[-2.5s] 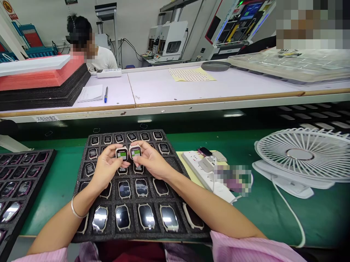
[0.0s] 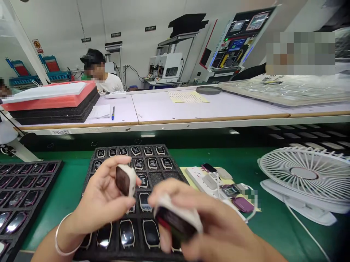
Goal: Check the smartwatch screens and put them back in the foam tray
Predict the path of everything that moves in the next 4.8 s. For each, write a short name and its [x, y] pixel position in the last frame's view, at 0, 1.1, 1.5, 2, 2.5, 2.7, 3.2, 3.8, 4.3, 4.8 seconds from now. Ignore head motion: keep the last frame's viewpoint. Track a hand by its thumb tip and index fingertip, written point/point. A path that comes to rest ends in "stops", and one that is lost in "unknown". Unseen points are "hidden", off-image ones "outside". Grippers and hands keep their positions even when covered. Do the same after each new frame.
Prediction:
white-cased smartwatch: [125, 180] [126, 158] [127, 160] [126, 159] [125, 159] [126, 160] [126, 159] [126, 161] [131, 164] [130, 163]
left hand: [137, 200]/[129, 161] [128, 162]/[124, 148] [129, 165]/[126, 150] [129, 165]/[125, 149] [130, 165]/[125, 149] [130, 164]/[125, 149] [130, 166]/[126, 149] [131, 166]/[126, 150] [131, 166]/[130, 153] [130, 166]/[129, 153]

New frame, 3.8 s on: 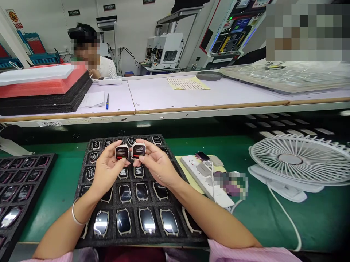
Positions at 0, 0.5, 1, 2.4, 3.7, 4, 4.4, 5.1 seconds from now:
white-cased smartwatch: [122, 153] [127, 156] [126, 155] [106, 63] [116, 136] [119, 137] [118, 137] [130, 152]
white-cased smartwatch: [139, 151] [141, 153] [140, 153] [142, 42] [140, 138] [140, 139] [141, 138] [152, 157]
left hand: [127, 159]/[122, 142] [126, 159]/[126, 145] [126, 158]/[125, 145] [119, 78]/[104, 28] [123, 140]/[118, 125] [122, 141]/[119, 127] [121, 141]/[119, 127] unknown
right hand: [138, 157]/[135, 141] [136, 156]/[136, 145] [136, 159]/[136, 145] [148, 64]/[137, 25] [142, 140]/[135, 127] [140, 141]/[134, 130] [139, 143]/[135, 129] unknown

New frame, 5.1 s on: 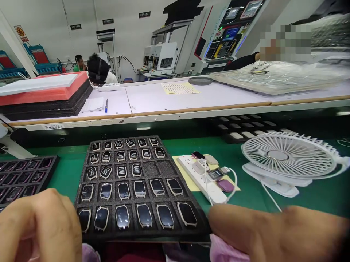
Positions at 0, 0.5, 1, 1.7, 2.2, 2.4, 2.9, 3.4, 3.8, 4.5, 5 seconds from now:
white-cased smartwatch: [127, 149] [135, 160] [152, 157] [153, 169] [153, 169] [153, 169] hidden hidden hidden hidden hidden
white-cased smartwatch: [146, 152] [154, 165] [169, 159] [167, 166] [165, 168] [165, 168] [165, 168] hidden hidden hidden hidden
white-cased smartwatch: [87, 193] [87, 193] [87, 193] [87, 193] [91, 192] [91, 191] [101, 153] [118, 155] [117, 157] stops
white-cased smartwatch: [106, 191] [106, 191] [106, 191] [106, 191] [102, 193] [100, 194] [119, 163] [131, 156] stops

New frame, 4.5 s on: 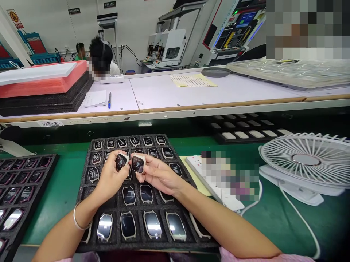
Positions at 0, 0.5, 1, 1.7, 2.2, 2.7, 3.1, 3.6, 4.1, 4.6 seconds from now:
white-cased smartwatch: [121, 161] [123, 162] [123, 163] [123, 163] [124, 164] [124, 164] [123, 158] [127, 159] stops
white-cased smartwatch: [138, 164] [143, 163] [141, 165] [140, 167] [141, 168] [141, 169] [143, 159] [144, 159] stops
left hand: [129, 164]/[125, 154] [129, 165]/[125, 155] [131, 168]/[127, 156] [131, 168]/[128, 156] [132, 167]/[128, 156] [133, 167]/[128, 156] [128, 154]/[125, 148] [127, 154]/[127, 151] [130, 160]/[127, 151] [133, 164]/[128, 154]
right hand: [143, 167]/[132, 156] [145, 167]/[133, 155] [145, 169]/[133, 156] [146, 169]/[133, 158] [146, 169]/[133, 157] [146, 170]/[134, 158] [145, 154]/[136, 148] [145, 153]/[139, 151] [141, 163]/[139, 152] [141, 165]/[139, 153]

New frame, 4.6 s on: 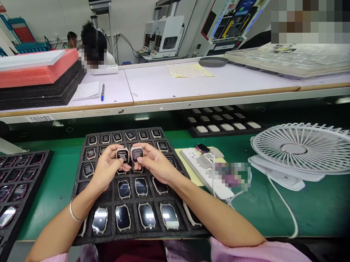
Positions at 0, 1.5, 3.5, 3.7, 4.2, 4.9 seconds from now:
white-cased smartwatch: [122, 156] [125, 157] [36, 191] [52, 172] [66, 181] [56, 179]
white-cased smartwatch: [137, 154] [139, 155] [232, 208] [193, 155] [191, 159] [179, 166]
black foam tray of smartwatches: [132, 180] [132, 180] [132, 180] [132, 180] [131, 178] [129, 203]
left hand: [127, 158]/[122, 149] [125, 158]/[123, 150] [43, 208]/[38, 164] [65, 169]/[57, 162] [74, 177]/[67, 172] [72, 186]/[58, 157]
right hand: [135, 159]/[133, 147] [135, 156]/[135, 149] [231, 227]/[202, 174] [198, 158]/[193, 144] [195, 162]/[191, 158] [187, 180]/[173, 151]

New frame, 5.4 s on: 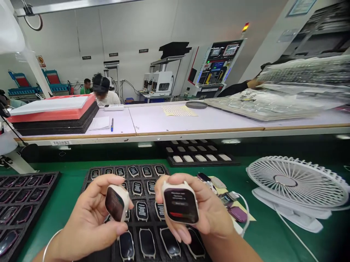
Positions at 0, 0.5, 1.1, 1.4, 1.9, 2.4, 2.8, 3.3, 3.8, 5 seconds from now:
white-cased smartwatch: [117, 203] [118, 177] [120, 164] [122, 165] [123, 167] [127, 169] [126, 169] [122, 138] [116, 98] [118, 147]
white-cased smartwatch: [180, 205] [152, 179] [141, 164] [142, 165] [140, 167] [141, 169] [140, 169] [139, 140] [136, 95] [133, 145]
left hand: [126, 223]/[120, 179] [128, 183]/[119, 160] [126, 172]/[119, 153] [126, 172]/[120, 152] [129, 175]/[124, 156] [128, 173]/[127, 159] [126, 172]/[127, 159] [122, 140]/[123, 126] [124, 108]/[115, 82] [124, 151]/[119, 138]
right hand: [204, 222]/[166, 179] [162, 190]/[144, 162] [143, 172]/[138, 155] [143, 173]/[138, 157] [140, 176]/[136, 159] [138, 173]/[137, 162] [137, 175]/[136, 162] [142, 130]/[134, 129] [137, 102]/[133, 84] [134, 148]/[129, 137]

